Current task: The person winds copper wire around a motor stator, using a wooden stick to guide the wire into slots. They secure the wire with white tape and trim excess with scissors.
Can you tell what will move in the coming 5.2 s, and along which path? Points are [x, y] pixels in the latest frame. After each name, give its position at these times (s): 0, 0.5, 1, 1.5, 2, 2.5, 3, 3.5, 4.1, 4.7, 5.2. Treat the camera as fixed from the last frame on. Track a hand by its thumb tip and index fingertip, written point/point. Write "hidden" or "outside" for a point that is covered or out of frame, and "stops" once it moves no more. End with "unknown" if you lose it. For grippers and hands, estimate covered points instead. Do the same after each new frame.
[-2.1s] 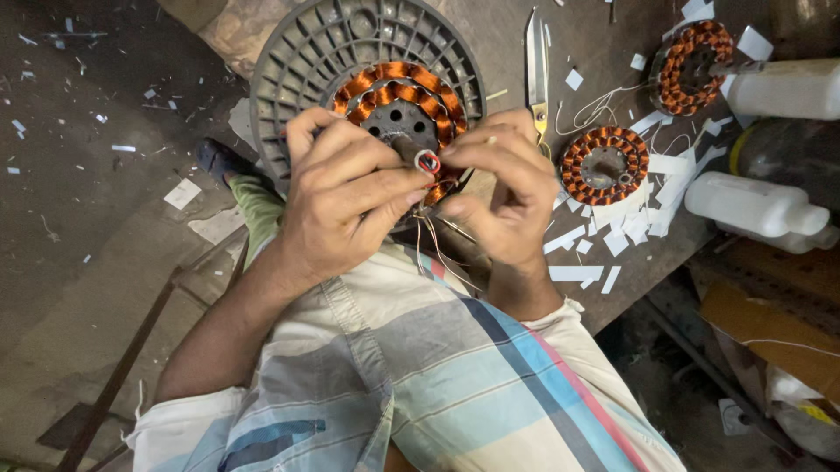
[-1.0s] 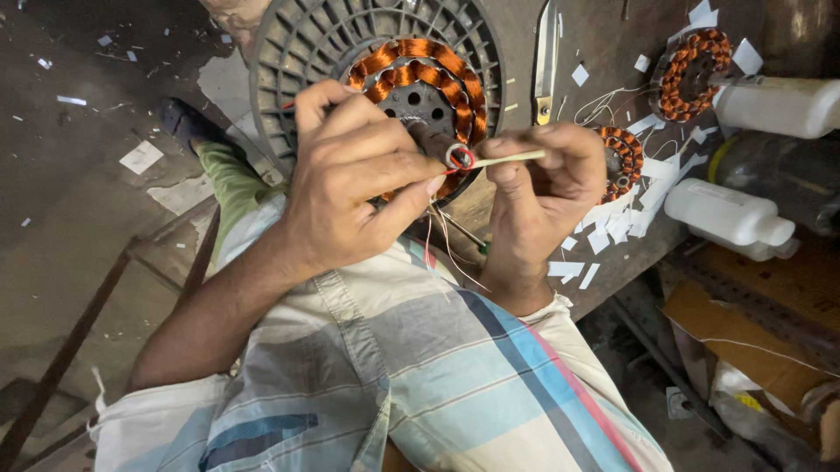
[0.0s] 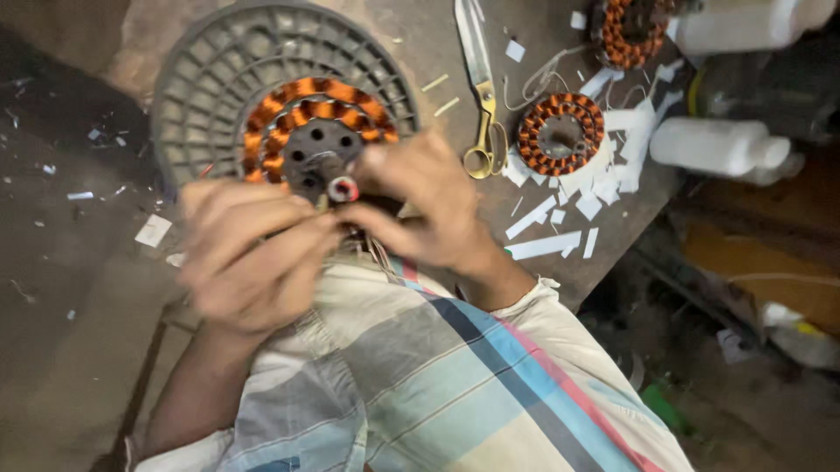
cream insulating sleeve: [322, 203] [304, 202] [317, 200] stops
cream insulating sleeve: [446, 106] [446, 107] [430, 121] [409, 140] [380, 165] [427, 145] [470, 126] [448, 144] [422, 158] [395, 176] [393, 170]
bunch of thin lead wires: [378, 256] [378, 256] [346, 252] [367, 254] [382, 260] stops
left hand: [342, 228]/[331, 220] [290, 217]/[284, 242] [315, 249]/[327, 231] [308, 262]/[331, 233] [259, 271]/[263, 187] [401, 194]/[392, 182] [400, 183]/[392, 172] [403, 178]/[385, 163] [381, 180]/[381, 156] [362, 184]/[375, 164] [365, 189]/[385, 164]
right hand: [354, 214]/[382, 162] [459, 107]/[453, 97] [357, 249]/[352, 228] [378, 235]/[361, 208] [404, 182]/[405, 168] [489, 107]/[492, 124] [482, 121]/[496, 103] [455, 149]/[480, 128] [421, 157]/[435, 150] [413, 183]/[423, 166] [416, 207]/[420, 175]

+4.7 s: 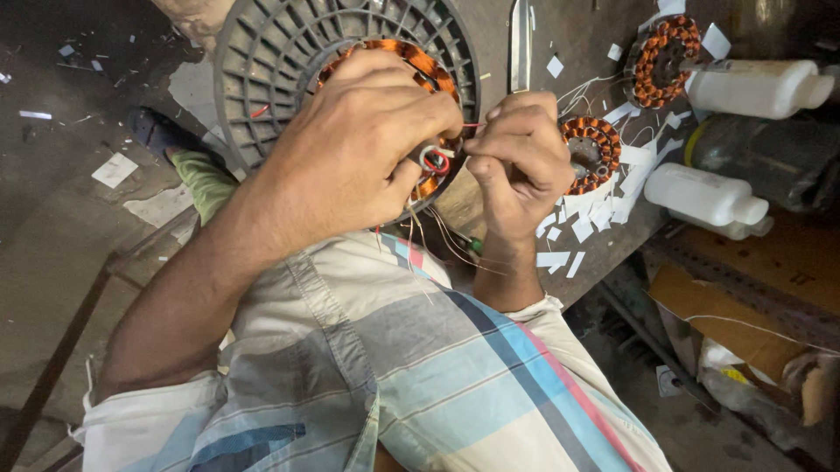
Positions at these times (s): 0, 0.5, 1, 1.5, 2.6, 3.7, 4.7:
cream insulating sleeve: [484, 76] [484, 76] [484, 76] hidden hidden [451, 168] [430, 171]
bunch of thin lead wires: [428, 231] [428, 231] [428, 231] [428, 231] [409, 229] [414, 229] [416, 225]
left hand: [417, 152]/[441, 133] [419, 158]/[451, 135] [424, 171]/[464, 130] [354, 246]/[382, 198] [403, 192]/[413, 185] [419, 180]/[419, 160] [397, 168]/[414, 158]
right hand: [467, 163]/[472, 150] [460, 188]/[468, 158] [527, 93]/[528, 75] [526, 203]/[513, 173] [424, 208]/[443, 188] [460, 166]/[485, 155] [439, 166]/[455, 164]

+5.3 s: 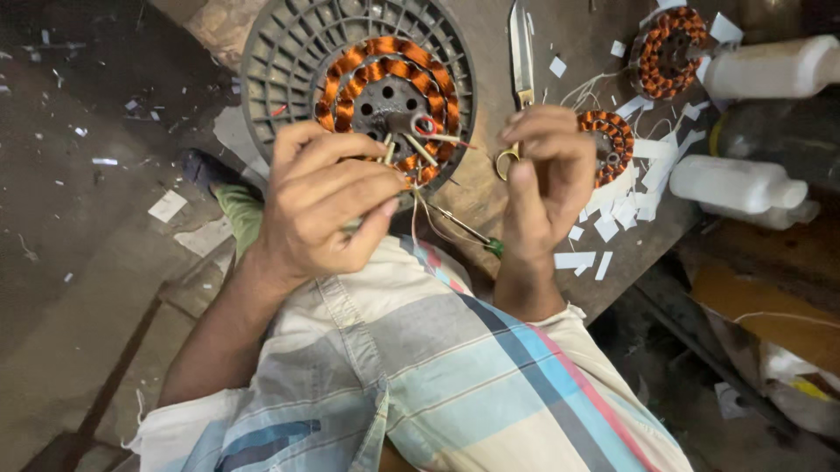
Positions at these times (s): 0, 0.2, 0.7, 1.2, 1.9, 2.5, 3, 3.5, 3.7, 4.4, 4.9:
cream insulating sleeve: [444, 138] [444, 138] [444, 138] [444, 138] [431, 153] hidden hidden hidden hidden hidden hidden
bunch of thin lead wires: [420, 216] [420, 216] [427, 215] [424, 220] [464, 178] [451, 195] [448, 209] [444, 202] [444, 199] [436, 224] [446, 203]
left hand: [391, 194]/[397, 187] [386, 213]/[407, 174] [406, 206]/[443, 171] [403, 200]/[437, 176] [436, 206]/[469, 177] [446, 206]/[448, 195] [442, 209]/[441, 202] [441, 206]/[438, 202] [437, 207]/[436, 201] [433, 212]/[428, 207] [434, 213]/[436, 210]
right hand: [511, 159]/[516, 155] [482, 182]/[480, 167] [433, 211]/[438, 190] [444, 224]/[455, 211] [465, 178]/[475, 164] [432, 222]/[443, 203] [452, 214]/[463, 213] [461, 191]/[466, 195] [461, 182]/[462, 186] [442, 226]/[449, 235] [473, 187]/[468, 187]

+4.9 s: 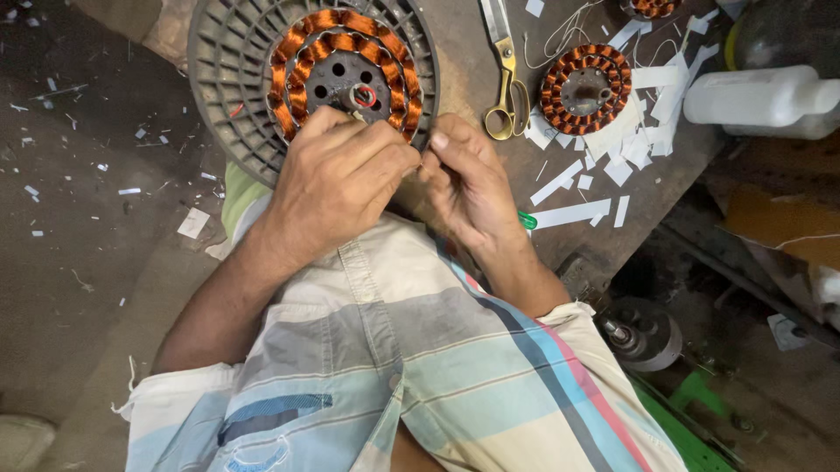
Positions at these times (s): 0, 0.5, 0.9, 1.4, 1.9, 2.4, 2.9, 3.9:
bunch of thin lead wires: [424, 155] [422, 166] [427, 168] [430, 164] [431, 183] stops
right hand: [454, 134]/[450, 136] [430, 161]/[436, 159] [443, 161]/[444, 153] [454, 156]/[462, 148] [440, 170]/[435, 176] [424, 190]/[429, 181] [427, 184]/[431, 177] [455, 174]/[462, 164]

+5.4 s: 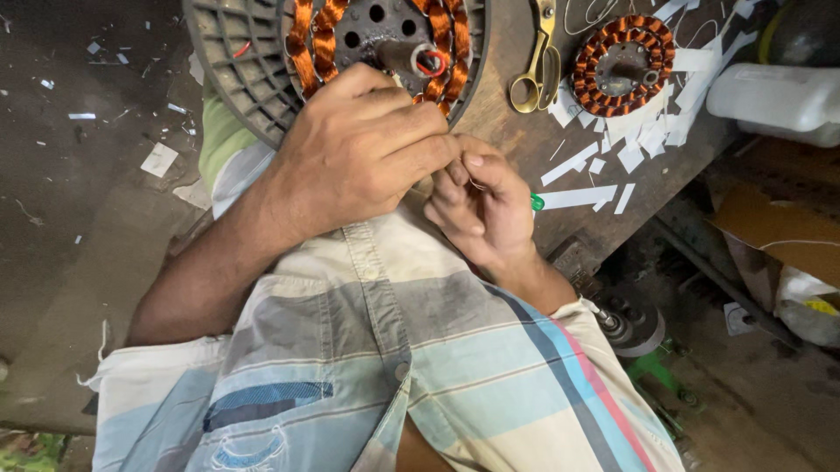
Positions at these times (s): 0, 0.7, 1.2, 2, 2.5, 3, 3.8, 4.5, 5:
right hand: [442, 179]/[450, 167] [456, 167]/[460, 154] [457, 154]/[468, 155] [465, 140]/[468, 148] [451, 166]/[462, 147] [443, 167]/[454, 153] [450, 170]/[476, 144] [465, 162]/[471, 157] [462, 156]/[460, 154]

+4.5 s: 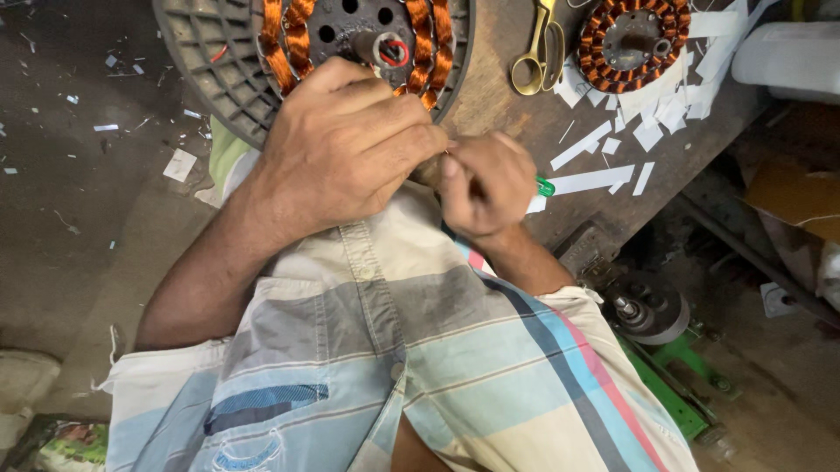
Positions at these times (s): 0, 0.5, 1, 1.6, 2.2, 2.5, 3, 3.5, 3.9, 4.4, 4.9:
right hand: [459, 149]/[467, 143] [456, 142]/[456, 141] [448, 152]/[456, 154] [442, 168]/[456, 146] [460, 153]/[460, 151] [444, 156]/[469, 148] [449, 170]/[446, 160] [472, 160]/[447, 159] [444, 154]/[465, 144] [448, 147]/[458, 150] [439, 151]/[450, 145]

